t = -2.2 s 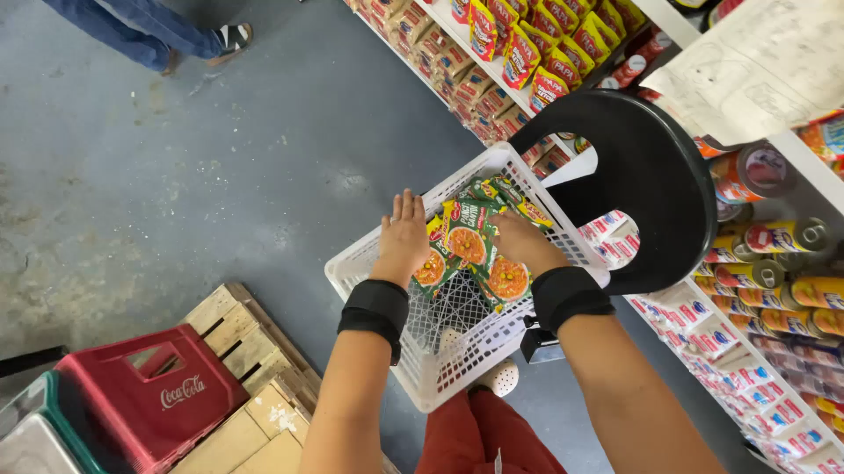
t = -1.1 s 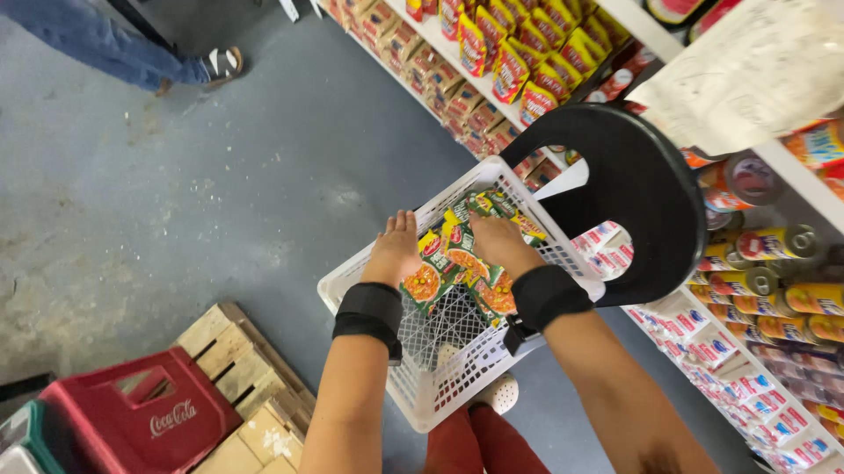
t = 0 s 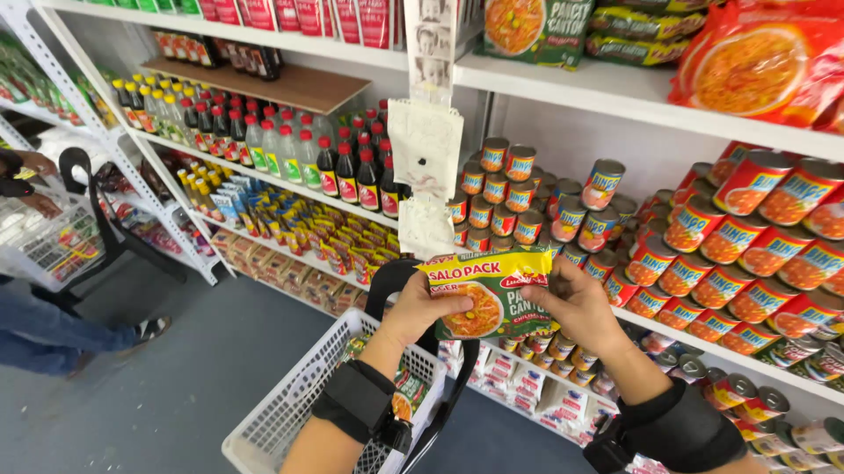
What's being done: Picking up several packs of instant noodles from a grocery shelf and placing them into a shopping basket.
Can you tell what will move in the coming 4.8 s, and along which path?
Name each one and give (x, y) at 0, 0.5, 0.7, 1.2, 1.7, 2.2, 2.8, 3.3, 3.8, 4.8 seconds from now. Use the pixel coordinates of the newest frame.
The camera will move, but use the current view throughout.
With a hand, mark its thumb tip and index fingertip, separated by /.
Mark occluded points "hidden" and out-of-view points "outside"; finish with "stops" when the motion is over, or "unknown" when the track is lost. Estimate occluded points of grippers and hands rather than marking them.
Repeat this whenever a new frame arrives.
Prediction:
green and yellow noodle pack: (488, 295) (531, 181) (534, 81) outside outside outside outside outside (528, 27) (528, 27)
left hand: (470, 303)/(468, 269) (504, 190)/(500, 149) (522, 97)/(516, 46) outside (505, 39)/outside (536, 43)/outside (529, 40)/outside (530, 42)/outside (501, 129)/(503, 82) (355, 367)/(358, 351)
right hand: (527, 293)/(531, 279) (571, 183)/(587, 121) (567, 91)/(573, 15) outside outside outside outside outside (558, 139)/(541, 89) (405, 365)/(400, 346)

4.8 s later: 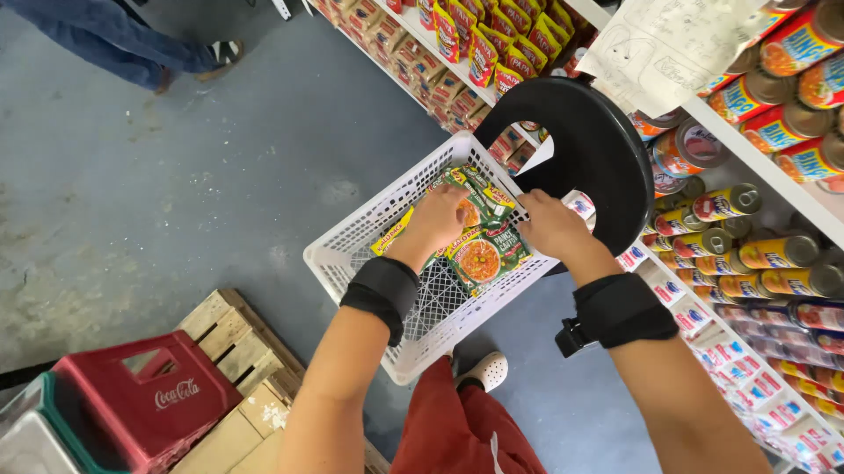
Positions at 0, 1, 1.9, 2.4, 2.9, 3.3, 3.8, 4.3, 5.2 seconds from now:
green and yellow noodle pack: (475, 204) (457, 181) (543, 144) (746, 197) outside outside hidden hidden hidden
left hand: (462, 210)/(468, 191) (478, 202)/(476, 200) (476, 116)/(482, 108) (689, 169)/(696, 130) outside outside unknown
right hand: (521, 227)/(520, 200) (523, 228)/(528, 189) (575, 200)/(599, 152) outside outside unknown

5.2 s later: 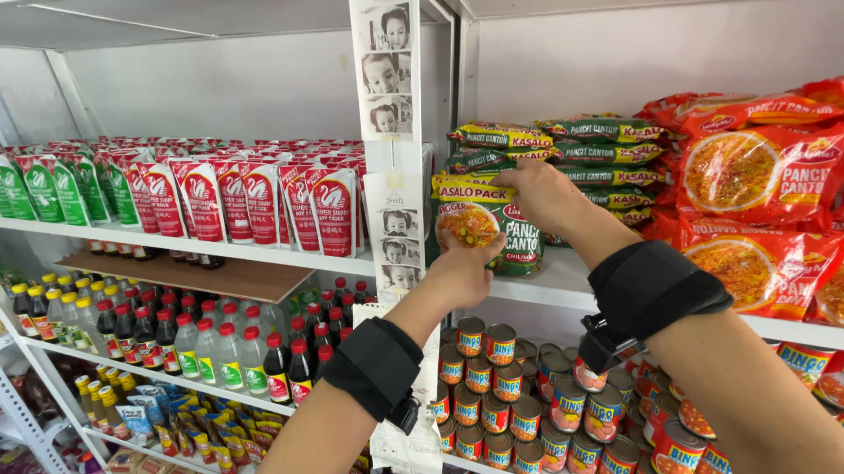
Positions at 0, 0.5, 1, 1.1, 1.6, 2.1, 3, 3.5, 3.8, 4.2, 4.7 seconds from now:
green and yellow noodle pack: (485, 224) (489, 229) (486, 231) (486, 231) (483, 228) (484, 234) (488, 244) hidden hidden hidden hidden
left hand: (488, 275)/(503, 234) (495, 279)/(506, 238) (489, 277)/(497, 230) (486, 274)/(491, 227) (482, 270)/(468, 217) (486, 284)/(472, 227) (508, 317)/(493, 255) (466, 428)/(451, 363) outside outside outside
right hand: (511, 199)/(493, 183) (542, 226)/(498, 185) (552, 241)/(508, 203) (545, 242)/(512, 201) (533, 264)/(512, 215) (543, 250)/(520, 223) (569, 324)/(538, 267) (520, 447)/(485, 389) outside outside outside

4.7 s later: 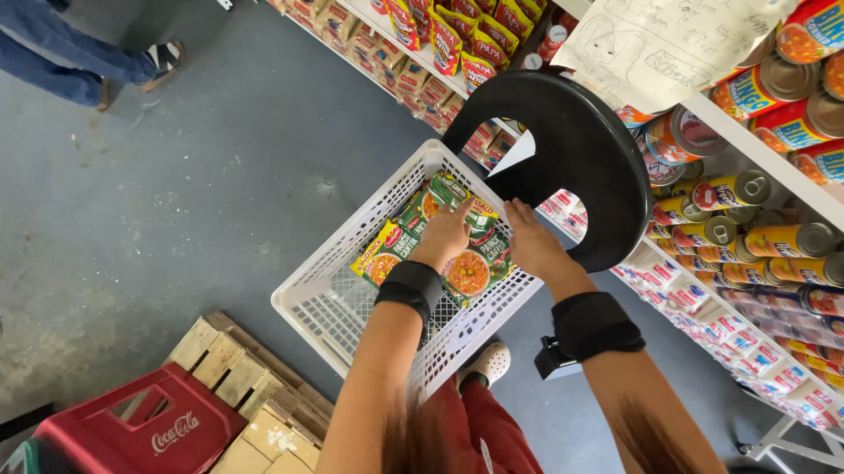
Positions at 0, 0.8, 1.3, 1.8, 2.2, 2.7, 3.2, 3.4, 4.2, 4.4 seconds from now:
green and yellow noodle pack: (444, 201) (440, 204) (438, 217) (618, 269) outside hidden hidden hidden hidden hidden
left hand: (467, 225)/(469, 195) (466, 197)/(457, 195) (420, 235)/(418, 197) (585, 301)/(534, 155) outside unknown
right hand: (515, 239)/(508, 202) (515, 236)/(511, 195) (519, 244)/(508, 204) (669, 266)/(714, 174) outside unknown

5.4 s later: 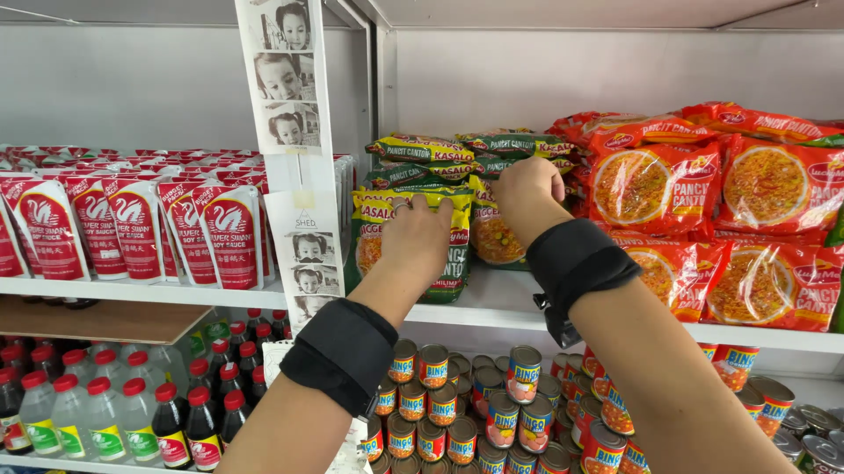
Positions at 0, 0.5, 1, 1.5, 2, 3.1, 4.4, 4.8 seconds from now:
green and yellow noodle pack: (514, 224) (516, 229) (519, 231) (527, 233) (533, 285) stops
left hand: (433, 242)/(443, 206) (432, 242)/(445, 204) (436, 241)/(445, 206) (433, 255)/(446, 198) (466, 328)/(480, 247) outside outside outside
right hand: (524, 203)/(523, 200) (516, 226)/(510, 217) (537, 247)/(532, 238) (544, 253)/(543, 245) (557, 313)/(515, 274) outside outside outside

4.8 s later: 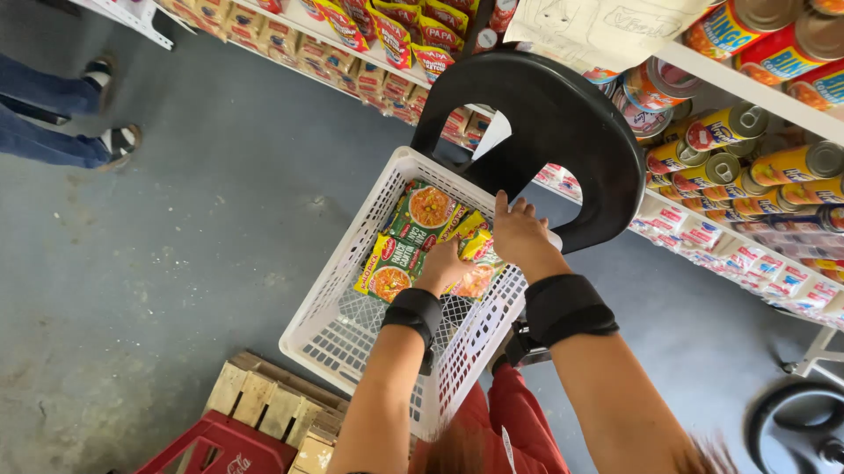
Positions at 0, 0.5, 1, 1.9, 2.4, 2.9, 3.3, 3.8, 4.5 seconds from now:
green and yellow noodle pack: (472, 258) (455, 240) outside hidden hidden hidden hidden hidden hidden
left hand: (477, 265)/(456, 241) (429, 231)/(428, 207) (797, 291)/(783, 196) unknown
right hand: (505, 233)/(505, 190) (504, 206)/(493, 175) outside unknown

